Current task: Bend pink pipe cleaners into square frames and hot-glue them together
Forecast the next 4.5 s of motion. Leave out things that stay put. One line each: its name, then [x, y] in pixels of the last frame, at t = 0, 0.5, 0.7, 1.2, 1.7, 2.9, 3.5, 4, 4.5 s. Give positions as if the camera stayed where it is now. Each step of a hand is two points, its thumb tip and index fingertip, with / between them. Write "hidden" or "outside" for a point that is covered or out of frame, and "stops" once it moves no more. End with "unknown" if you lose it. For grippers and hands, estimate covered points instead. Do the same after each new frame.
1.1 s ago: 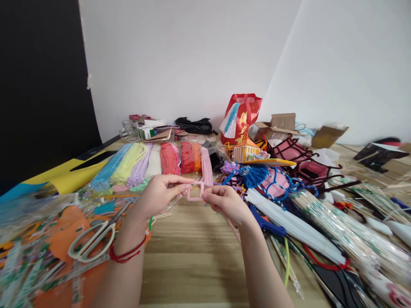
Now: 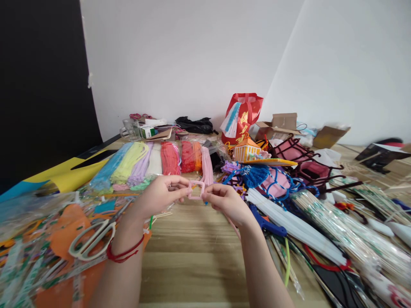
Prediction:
pink pipe cleaner square frame: [196, 191] [197, 191] [196, 191] [196, 192] [197, 193] [192, 198] [190, 204] [192, 245] [190, 244]
left hand: [193, 192]/[194, 190] [192, 191]/[192, 192] [193, 191]/[193, 191] [193, 192]/[192, 194] [195, 193]/[192, 196] [199, 191]/[200, 190] [198, 196]/[194, 203] [197, 234]/[198, 236] [185, 257]/[191, 231]
right hand: [202, 196]/[203, 200] [202, 197]/[205, 201] [202, 199]/[204, 201] [203, 199]/[203, 202] [203, 199]/[203, 204] [199, 208]/[201, 208] [198, 214]/[197, 212] [199, 256]/[193, 262] [203, 255]/[200, 254]

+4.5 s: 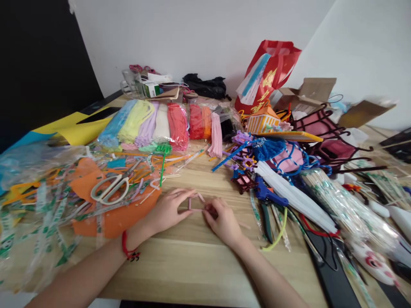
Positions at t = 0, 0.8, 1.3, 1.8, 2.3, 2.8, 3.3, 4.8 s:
right hand: [207, 212]/[205, 211] [206, 212]/[201, 211] [206, 212]/[200, 209] [205, 212]/[199, 210] [206, 210]/[198, 208] [207, 211]/[198, 207] [206, 212]/[200, 209] [206, 211]/[198, 205]

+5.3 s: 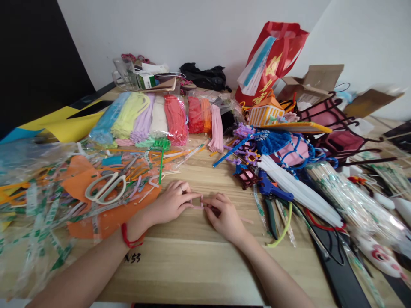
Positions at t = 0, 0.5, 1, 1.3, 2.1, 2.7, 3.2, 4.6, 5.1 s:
blue hot glue gun: [270, 187] [270, 187] [270, 187] [269, 187] [242, 206] [232, 211] stops
right hand: [208, 209]/[200, 205] [208, 209]/[202, 205] [265, 190]/[260, 182] [278, 196]/[271, 182] [236, 208]/[236, 210] [227, 212]/[227, 226] [226, 213]/[230, 226] [225, 211]/[231, 225] [228, 212]/[228, 223]

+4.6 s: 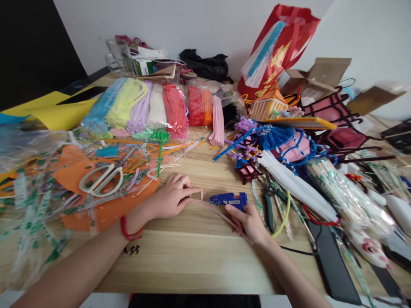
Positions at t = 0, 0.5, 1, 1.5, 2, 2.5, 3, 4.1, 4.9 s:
blue hot glue gun: [234, 203] [234, 205] [234, 204] [236, 201] [241, 203] [240, 204] [240, 204] [246, 201] [248, 201]
right hand: [225, 205]/[230, 219] [228, 206]/[227, 217] [226, 206]/[235, 223] [230, 203]/[231, 220] [239, 199]/[235, 210] [234, 200]/[235, 219] [233, 201]/[238, 220] [241, 197]/[232, 204] [245, 197]/[241, 217]

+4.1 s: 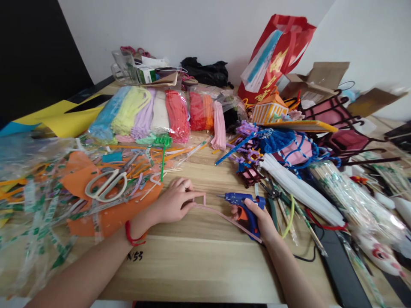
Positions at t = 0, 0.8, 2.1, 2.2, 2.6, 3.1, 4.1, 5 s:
blue hot glue gun: [249, 204] [252, 205] [264, 210] [263, 210] [255, 199] [257, 202] [274, 199] [267, 189]
right hand: [244, 201]/[235, 208] [248, 201]/[245, 222] [268, 201]/[262, 220] [267, 201]/[261, 220] [259, 194]/[250, 206] [251, 201]/[251, 216] [293, 194]/[269, 200] [254, 209]/[254, 194]

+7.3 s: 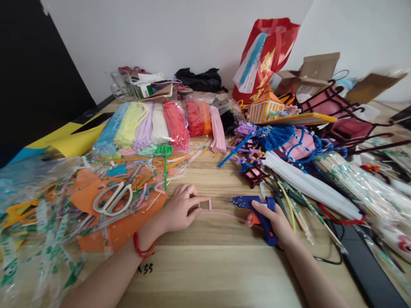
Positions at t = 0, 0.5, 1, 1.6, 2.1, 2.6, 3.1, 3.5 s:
right hand: [252, 203]/[249, 218] [253, 202]/[252, 213] [252, 203]/[251, 200] [254, 201]/[251, 200] [252, 200]/[249, 202] stops

